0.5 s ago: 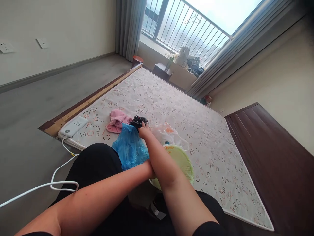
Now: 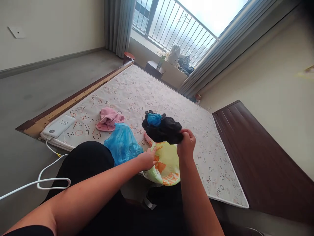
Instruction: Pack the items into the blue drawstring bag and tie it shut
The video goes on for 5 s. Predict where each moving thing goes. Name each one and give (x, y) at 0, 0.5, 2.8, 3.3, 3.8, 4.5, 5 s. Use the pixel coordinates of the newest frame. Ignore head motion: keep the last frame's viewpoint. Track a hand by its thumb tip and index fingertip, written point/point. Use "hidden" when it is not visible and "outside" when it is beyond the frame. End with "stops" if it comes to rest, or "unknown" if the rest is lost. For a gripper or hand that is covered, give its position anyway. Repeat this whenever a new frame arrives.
crumpled black plastic bag: (163, 128) (162, 160) hidden (161, 163) (161, 163) (167, 163) (172, 162)
green plastic basket: (165, 165) (173, 176) (181, 179) (173, 176) (181, 181) (192, 193) (192, 193)
left hand: (159, 164)/(156, 149) (153, 162)/(154, 147) (156, 165)/(156, 158) (152, 151)/(150, 146) (152, 155)/(149, 157) (175, 195)/(186, 192) (167, 155)/(171, 143)
right hand: (182, 134)/(178, 133) (171, 159)/(167, 155) unknown

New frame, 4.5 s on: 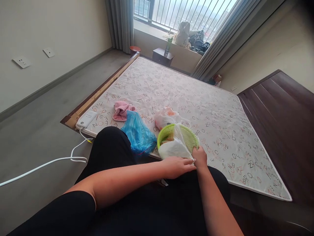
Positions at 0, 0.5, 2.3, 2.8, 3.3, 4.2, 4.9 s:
white plastic bag with orange print: (176, 144) (179, 141) (186, 150) (183, 144) (182, 145) (177, 152) (178, 155)
left hand: (184, 169)/(195, 167) (170, 130)/(171, 117) unknown
right hand: (195, 147)/(194, 149) (193, 145)/(193, 146) (210, 136)/(207, 138) (189, 141)/(202, 131) (205, 143)/(212, 142) unknown

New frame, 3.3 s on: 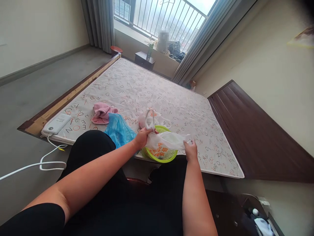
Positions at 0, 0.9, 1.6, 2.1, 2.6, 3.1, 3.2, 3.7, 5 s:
white plastic bag with orange print: (164, 144) (160, 151) (160, 152) (155, 156) (158, 147) (153, 147) (153, 147) (154, 148) (155, 150)
left hand: (153, 128)/(155, 130) (159, 142)/(159, 142) (163, 149)/(166, 144) (164, 154)/(161, 156) (163, 140)/(162, 142) (162, 139)/(159, 145) (163, 141)/(160, 145) (162, 143)/(162, 146) (156, 147)/(159, 150)

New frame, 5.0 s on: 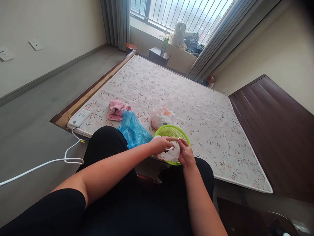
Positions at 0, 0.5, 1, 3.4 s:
white plastic bag with orange print: (170, 151) (174, 145) (169, 145) (144, 110)
green plastic basket: (172, 143) (172, 143) (172, 143) (194, 152)
left hand: (169, 147)/(173, 150) (165, 142)/(165, 146) (163, 139)/(161, 142) unknown
right hand: (178, 140)/(180, 140) (198, 144)/(203, 143) (185, 144)/(192, 134) (180, 149)/(178, 144)

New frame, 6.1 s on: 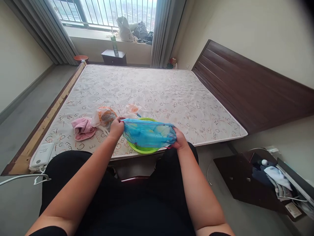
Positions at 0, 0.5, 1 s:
blue drawstring bag: (149, 134) (145, 135) (143, 142)
left hand: (125, 124)/(126, 120) (120, 131)/(121, 130) (126, 138)/(124, 137)
right hand: (169, 125)/(169, 127) (169, 129)/(165, 131) (163, 130)/(166, 132)

